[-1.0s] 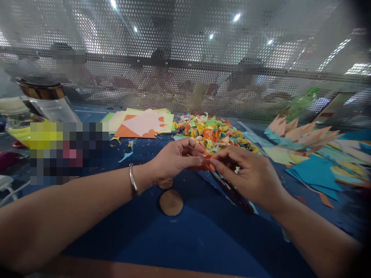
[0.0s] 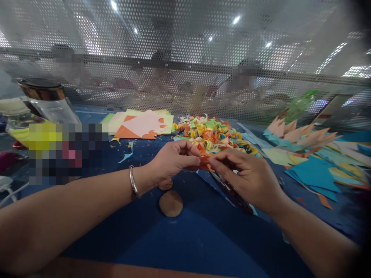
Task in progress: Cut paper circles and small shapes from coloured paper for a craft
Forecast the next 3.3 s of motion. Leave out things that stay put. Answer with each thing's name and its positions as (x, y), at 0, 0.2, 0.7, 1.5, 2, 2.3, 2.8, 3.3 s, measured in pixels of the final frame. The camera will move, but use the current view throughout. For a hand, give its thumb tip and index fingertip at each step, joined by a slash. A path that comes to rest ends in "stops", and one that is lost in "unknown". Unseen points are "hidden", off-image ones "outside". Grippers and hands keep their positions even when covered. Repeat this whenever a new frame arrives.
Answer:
small orange paper cutout: (205, 161) (204, 161) (203, 160) (206, 164) (205, 161) (203, 163) (208, 162) (194, 149)
left hand: (226, 164)/(216, 158) (224, 163)/(216, 158) (225, 162)/(217, 157) (228, 163)/(222, 157) (225, 168)/(215, 150) (224, 167)/(213, 150) (227, 172)/(227, 162) (214, 158)/(212, 152)
right hand: (231, 163)/(228, 167) (229, 164)/(226, 167) (226, 165)/(225, 164) (224, 168)/(226, 169) (225, 165)/(228, 168) (226, 165)/(225, 167) (233, 160)/(233, 167) (244, 157)/(248, 163)

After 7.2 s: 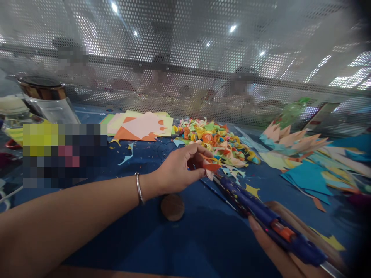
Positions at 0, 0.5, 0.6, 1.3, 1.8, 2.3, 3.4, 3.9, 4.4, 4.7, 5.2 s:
small orange paper cutout: (212, 168) (208, 167) (206, 166) (203, 168) (205, 163) (205, 163) (204, 160) (203, 159) (204, 161) stops
dark blue hot glue gun: (270, 219) hidden hidden hidden (307, 212) stops
left hand: (227, 175)/(230, 163) (232, 178)/(224, 168) (230, 176)/(222, 166) (227, 181)/(218, 169) (228, 170)/(222, 166) (228, 164)/(219, 164) (225, 166)/(219, 157) (221, 162)/(221, 160) (225, 162)/(223, 158) (226, 162)/(225, 158) (228, 164)/(225, 160)

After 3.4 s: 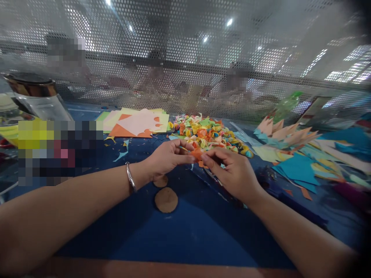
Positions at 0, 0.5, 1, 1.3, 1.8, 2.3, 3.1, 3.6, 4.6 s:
left hand: (217, 161)/(212, 152) (213, 157)/(214, 154) (217, 156)/(215, 153) (218, 156)/(218, 152) (220, 158)/(217, 155) (220, 158)/(217, 155) (218, 157)/(218, 159) (219, 165)/(218, 158) (214, 167)/(215, 161)
right hand: (221, 159)/(222, 166) (219, 162)/(220, 167) (216, 166)/(217, 166) (219, 163)/(218, 164) (217, 165)/(217, 166) (218, 163)/(218, 165) (221, 163)/(219, 166) stops

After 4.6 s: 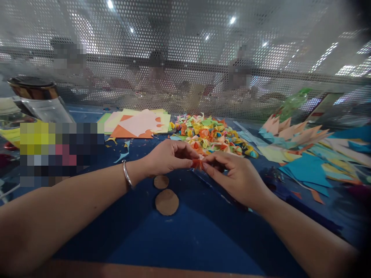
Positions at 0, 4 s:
small orange paper cutout: (198, 163) (202, 186)
left hand: (215, 168)/(216, 163) (218, 183)/(217, 185)

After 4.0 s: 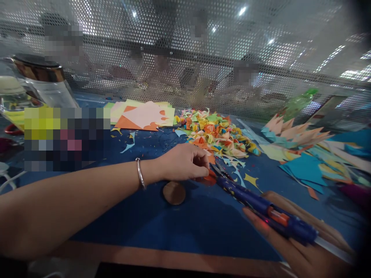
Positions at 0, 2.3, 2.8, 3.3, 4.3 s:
small orange paper cutout: (209, 178) (210, 178) (212, 172) (209, 159) (210, 159)
left hand: (225, 176)/(224, 177) (226, 177)/(225, 177) (227, 171)/(227, 171) (227, 155)/(226, 157) (231, 163)/(227, 159)

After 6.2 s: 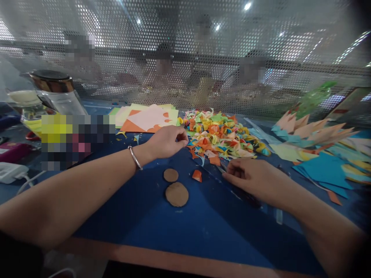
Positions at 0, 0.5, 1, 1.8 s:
small orange paper cutout: (197, 176) (197, 176) (209, 177) (228, 178)
dark thread snips: (245, 195) (237, 177) (272, 142) (259, 135)
left hand: (206, 145)/(205, 148) (182, 125)/(190, 126) (198, 144)/(209, 142) (234, 191)/(243, 189)
right hand: (243, 175)/(250, 182) (256, 161)/(263, 168) (297, 139)/(304, 142) (267, 133)/(274, 145)

